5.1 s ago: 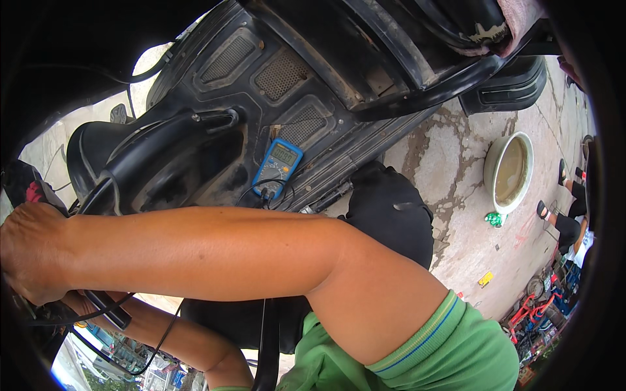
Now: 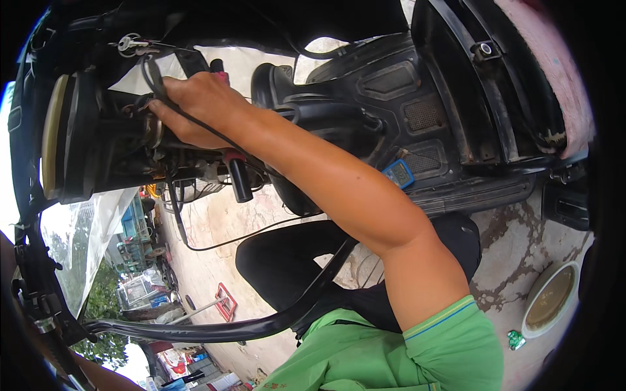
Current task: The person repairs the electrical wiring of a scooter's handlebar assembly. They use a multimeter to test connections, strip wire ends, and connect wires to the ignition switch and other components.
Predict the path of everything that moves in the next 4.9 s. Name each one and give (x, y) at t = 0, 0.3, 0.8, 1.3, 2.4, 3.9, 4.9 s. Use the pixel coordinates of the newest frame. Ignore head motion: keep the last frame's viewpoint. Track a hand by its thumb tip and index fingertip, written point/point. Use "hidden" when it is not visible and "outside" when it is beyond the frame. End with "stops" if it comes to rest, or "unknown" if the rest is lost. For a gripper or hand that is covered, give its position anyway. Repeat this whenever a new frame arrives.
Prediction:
gray multimeter probe: (154, 76) (177, 74) (190, 73) (189, 60) (189, 49) (186, 61) (202, 55)
black-sleeved wire bundle with white connector: hidden hidden (158, 99) (156, 95) (155, 90) (162, 96) (175, 84)
right hand: (157, 108)/(173, 106) (162, 107)/(172, 106) (172, 103)/(178, 106) (170, 95)/(177, 101) (167, 83)/(171, 93) (172, 91)/(181, 88) (183, 82)/(192, 84)

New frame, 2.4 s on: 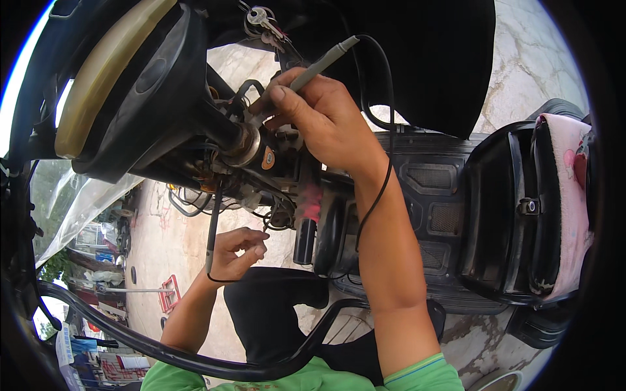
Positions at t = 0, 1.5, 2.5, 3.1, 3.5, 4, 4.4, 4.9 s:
gray multimeter probe: (315, 69) (300, 78) (317, 81) (298, 83) (316, 78) (332, 86) (336, 101) (330, 121)
black-sleeved wire bundle with white connector: (251, 86) (252, 96) (270, 91) (261, 85) (268, 86) (273, 94) (280, 102) (283, 106)
left hand: (262, 247)/(264, 238) (251, 233)/(249, 219) (243, 202)/(240, 190) (201, 195)/(197, 185) (272, 210)/(273, 176) (313, 187)/(315, 158) (290, 154)/(302, 147) (290, 140)/(299, 135)
right hand: (274, 89)/(265, 100) (270, 100)/(276, 101) (283, 96)/(286, 102) (280, 89)/(283, 101) (285, 98)/(295, 119) (287, 100)/(300, 117) (296, 108)/(303, 115) (306, 118)/(298, 106)

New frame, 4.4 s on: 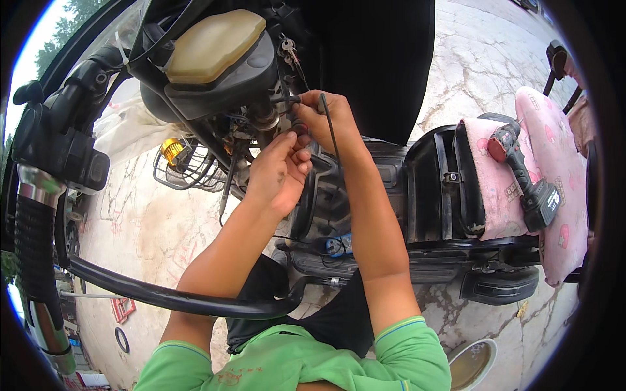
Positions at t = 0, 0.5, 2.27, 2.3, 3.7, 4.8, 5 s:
gray multimeter probe: (321, 104) (315, 116) (291, 107) (293, 106) (269, 112) (315, 118) (308, 115)
black-sleeved wire bundle with white connector: (285, 100) (286, 102) (270, 90) (270, 90) (266, 78) (277, 97) (278, 93)
left hand: (290, 133)/(297, 129) (288, 125)/(295, 122) (330, 212)/(333, 191) (331, 211)/(334, 191) (328, 220)/(333, 192) (336, 205)/(336, 182) (335, 207)/(334, 180)
right hand: (295, 105)/(298, 110) (300, 112)/(294, 104) (276, 101)/(272, 105) (278, 101)/(273, 105) (272, 98)/(273, 107) (285, 102)/(279, 94) (281, 97)/(280, 91)

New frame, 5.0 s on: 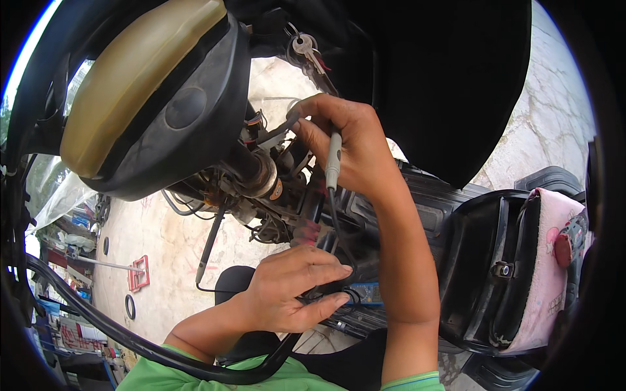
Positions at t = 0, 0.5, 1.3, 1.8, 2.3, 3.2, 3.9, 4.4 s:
gray multimeter probe: (334, 159) (352, 151) (338, 143) (341, 143) (338, 149) (404, 155) (450, 255) (413, 231)
black multimeter probe: (208, 247) (208, 247) (208, 247) (214, 245) (209, 234) (270, 328) (403, 268) hidden
black-sleeved wire bundle with white connector: (282, 129) (289, 126) (291, 121) (292, 119) (290, 116) (294, 125) stops
left hand: (341, 299)/(347, 270) (322, 276)/(327, 261) (190, 202)/(190, 190) (227, 223)/(219, 205) (212, 226)/(210, 204) (270, 328)/(275, 307) (404, 274)/(397, 243) (254, 274)/(265, 256)
right hand: (295, 127)/(295, 117) (304, 128)/(308, 137) (310, 126)/(309, 120) (309, 127)/(307, 119) (302, 122)/(300, 114) (356, 144)/(357, 143) (416, 259)/(405, 261) (408, 247)/(416, 249)

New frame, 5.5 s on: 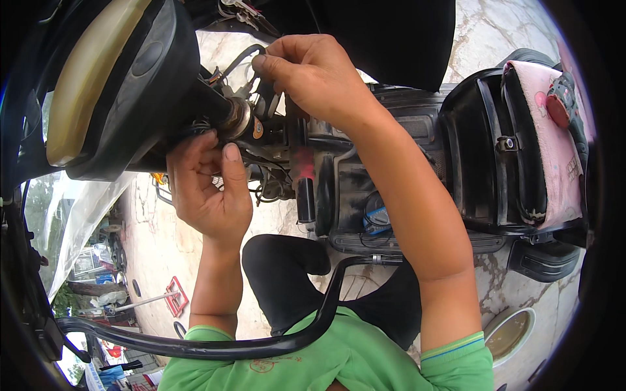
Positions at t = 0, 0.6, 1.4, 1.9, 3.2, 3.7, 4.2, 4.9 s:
black-sleeved wire bundle with white connector: (249, 51) (238, 46) (236, 46) (235, 52) (255, 54) stops
left hand: (226, 148)/(210, 134) (263, 124)/(231, 103) (260, 127)/(246, 78) (261, 126)/(251, 84) (260, 124)/(253, 90) (257, 124)/(250, 93) (255, 128)/(229, 94) (255, 131)/(227, 100)
right hand: (260, 68)/(264, 76) (247, 56)/(263, 73) (255, 81)/(255, 64) (261, 86)/(268, 79) (287, 26)/(291, 20) (273, 83)/(270, 82) (258, 70)/(253, 73) (262, 73)/(258, 82)

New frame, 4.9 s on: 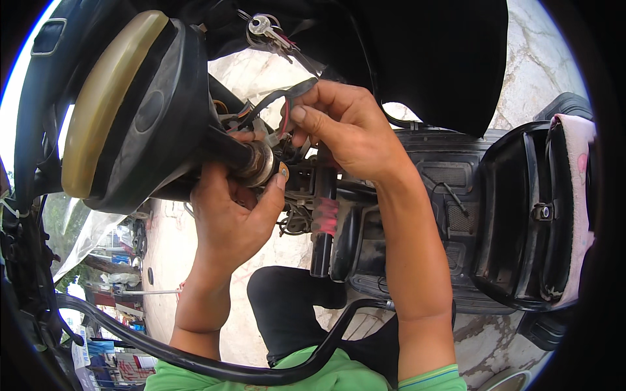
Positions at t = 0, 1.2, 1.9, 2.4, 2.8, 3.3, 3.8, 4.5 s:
black-sleeved wire bundle with white connector: (280, 95) (267, 94) (268, 97) (275, 104) (277, 93) (274, 92) (239, 80) (246, 84)
left hand: (280, 175)/(254, 137) (280, 173)/(263, 132) (283, 171)/(270, 125) (289, 168)/(274, 120) (281, 168)/(268, 129) (264, 188)/(248, 144) (250, 192)/(230, 138) (256, 164)/(231, 134)
right hand: (293, 113)/(289, 121) (284, 121)/(280, 118) (274, 120)/(272, 125) (286, 125)/(283, 126) (289, 115)/(284, 118) (291, 108)/(291, 112) (261, 103)/(264, 98) (269, 119)/(268, 111)

